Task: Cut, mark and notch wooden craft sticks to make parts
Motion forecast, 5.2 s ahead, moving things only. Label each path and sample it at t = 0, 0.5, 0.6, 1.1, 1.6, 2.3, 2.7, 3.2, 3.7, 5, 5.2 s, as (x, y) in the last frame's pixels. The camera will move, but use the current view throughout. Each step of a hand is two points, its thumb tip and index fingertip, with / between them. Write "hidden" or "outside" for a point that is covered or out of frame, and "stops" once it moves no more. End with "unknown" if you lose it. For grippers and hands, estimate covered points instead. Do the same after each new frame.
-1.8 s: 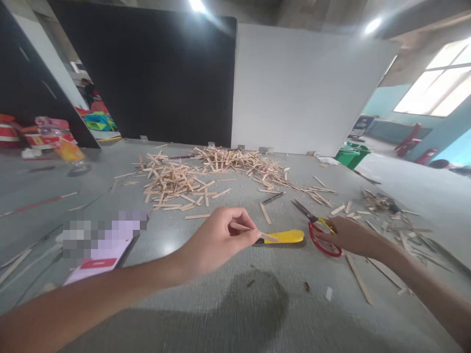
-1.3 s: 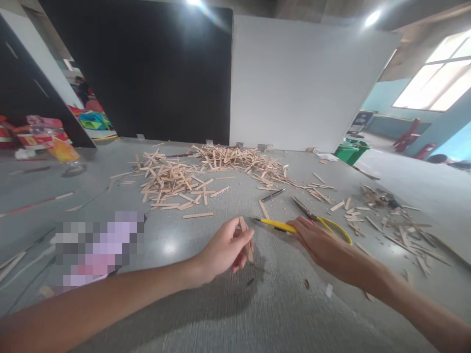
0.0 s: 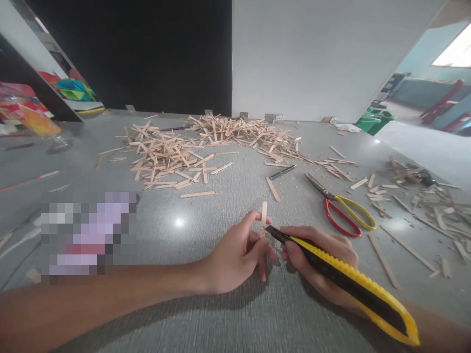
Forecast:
yellow and black utility knife: (340, 276) (325, 273) (323, 279) (322, 282) (333, 289) (342, 294) hidden hidden hidden hidden hidden
wooden craft stick: (263, 223) (264, 223) (264, 223) (263, 223) (263, 224) (261, 221) (262, 220) (262, 218) (264, 219) (266, 222) (276, 227)
left hand: (277, 235)/(273, 233) (275, 240)/(273, 233) (276, 241)/(273, 232) (269, 244)/(272, 235) (267, 248)/(271, 237) (274, 234)/(271, 231) (273, 231)/(268, 228) (274, 231)/(270, 230) (274, 232)/(270, 232) (274, 236)/(271, 231) (275, 239)/(272, 241)
right hand: (288, 242)/(281, 237) (287, 245)/(280, 237) (286, 247)/(277, 236) (284, 246)/(271, 234) (282, 242)/(271, 234) (278, 242)/(268, 234) (284, 238)/(272, 235) (284, 235)/(274, 231) (283, 233)/(272, 229) (305, 217)/(287, 216) (304, 214)/(291, 204)

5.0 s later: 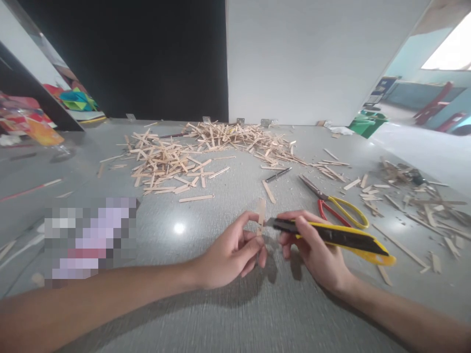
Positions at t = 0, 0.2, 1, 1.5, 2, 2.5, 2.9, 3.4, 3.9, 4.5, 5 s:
yellow and black utility knife: (333, 237) (332, 241) (330, 259) (331, 256) (330, 259) (324, 257) (318, 264) (324, 262) (324, 262) (336, 267) (329, 274)
wooden craft stick: (261, 223) (269, 228) (271, 239) (270, 238) (269, 237) (276, 241) (271, 226) (286, 238) (280, 236) (266, 218) (258, 217)
left hand: (268, 236)/(265, 232) (269, 239)/(267, 241) (263, 246)/(264, 254) (262, 245)/(264, 249) (259, 235)/(259, 243) (273, 246)/(276, 261) (264, 240)/(272, 247) (265, 247)/(277, 235) (270, 248)/(278, 248) (265, 233)/(270, 237) (264, 231)/(263, 228)
right hand: (296, 217)/(280, 216) (295, 214)/(284, 206) (282, 227)/(283, 221) (282, 224)/(287, 220) (283, 223)/(289, 222) (288, 224)/(297, 217) (288, 236)/(293, 223) (292, 233)/(298, 225) (290, 228)/(299, 225) (293, 232)/(285, 220) (283, 248)/(281, 234)

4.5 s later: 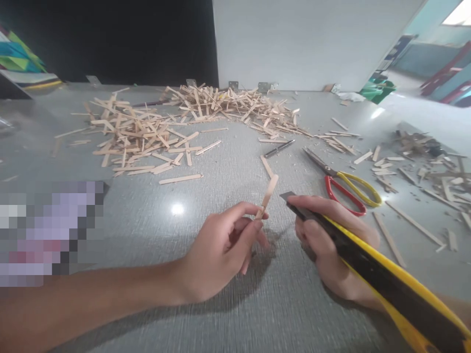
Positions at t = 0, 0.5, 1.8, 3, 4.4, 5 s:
yellow and black utility knife: (368, 269) (357, 279) (319, 288) (332, 295) (332, 262) (349, 226)
wooden craft stick: (265, 202) (255, 201) (250, 205) (254, 207) (241, 198) (241, 191)
left hand: (264, 221)/(270, 224) (262, 220)/(260, 214) (263, 225)/(257, 219) (260, 228)/(261, 223) (253, 207)/(254, 206) (248, 205)/(254, 205)
right hand: (301, 219)/(292, 204) (289, 240)/(286, 223) (278, 247)/(264, 238) (278, 244)/(270, 237) (276, 238)/(273, 222) (301, 196)/(289, 189)

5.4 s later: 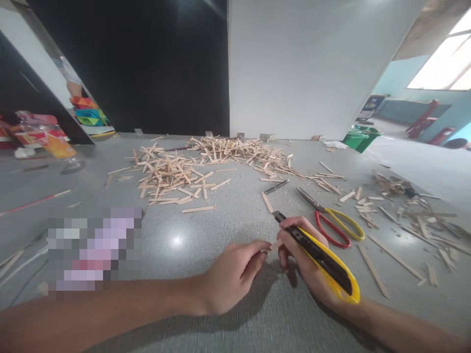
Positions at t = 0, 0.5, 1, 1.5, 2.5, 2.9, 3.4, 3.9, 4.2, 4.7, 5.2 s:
yellow and black utility knife: (318, 254) (315, 255) (315, 255) (312, 255) (311, 256) (312, 257) (322, 250) (314, 264) (315, 262) (314, 269) (309, 251)
wooden craft stick: (271, 246) (270, 247) (268, 246) (269, 247) (266, 243) (266, 242) (260, 229) (257, 224) (257, 224) (256, 225) (251, 223)
left hand: (267, 253)/(277, 259) (262, 257)/(271, 258) (259, 253)/(266, 255) (259, 254)/(269, 254) (254, 249)/(259, 253) (258, 247)/(265, 247) (258, 240)/(261, 243) (260, 237)/(259, 235) (260, 237)/(258, 238) (262, 235)/(256, 237) (260, 232)/(254, 233)
right hand: (281, 230)/(283, 230) (279, 230)/(282, 231) (277, 231)/(280, 230) (277, 233)/(277, 232) (278, 233)/(277, 231) (279, 233)/(278, 229) (295, 226)/(286, 211) (277, 247)/(272, 239) (278, 246)/(273, 237) (276, 249)/(270, 241) (278, 236)/(273, 233)

